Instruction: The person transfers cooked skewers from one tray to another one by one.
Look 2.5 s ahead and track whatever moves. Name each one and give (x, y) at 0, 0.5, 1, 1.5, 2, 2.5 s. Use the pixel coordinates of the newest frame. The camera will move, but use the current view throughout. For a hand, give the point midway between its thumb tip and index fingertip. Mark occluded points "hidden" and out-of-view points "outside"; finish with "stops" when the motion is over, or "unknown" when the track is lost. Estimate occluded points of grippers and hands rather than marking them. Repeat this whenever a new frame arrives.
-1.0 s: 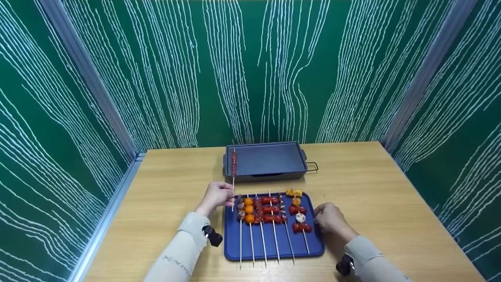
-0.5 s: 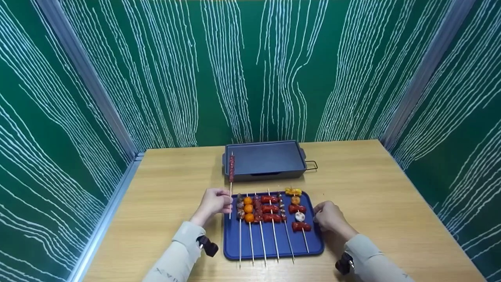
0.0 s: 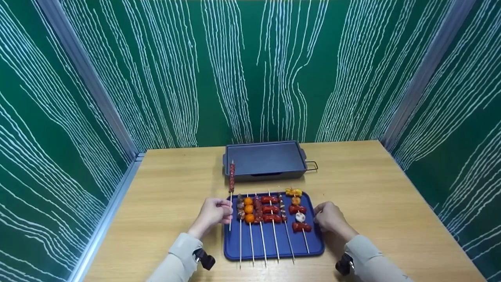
thin red meat skewer: (231, 193) (230, 204) (230, 214) (230, 223) (232, 226) (232, 227)
left hand: (242, 207) (241, 219) (240, 229) (242, 236) (243, 239) (244, 240)

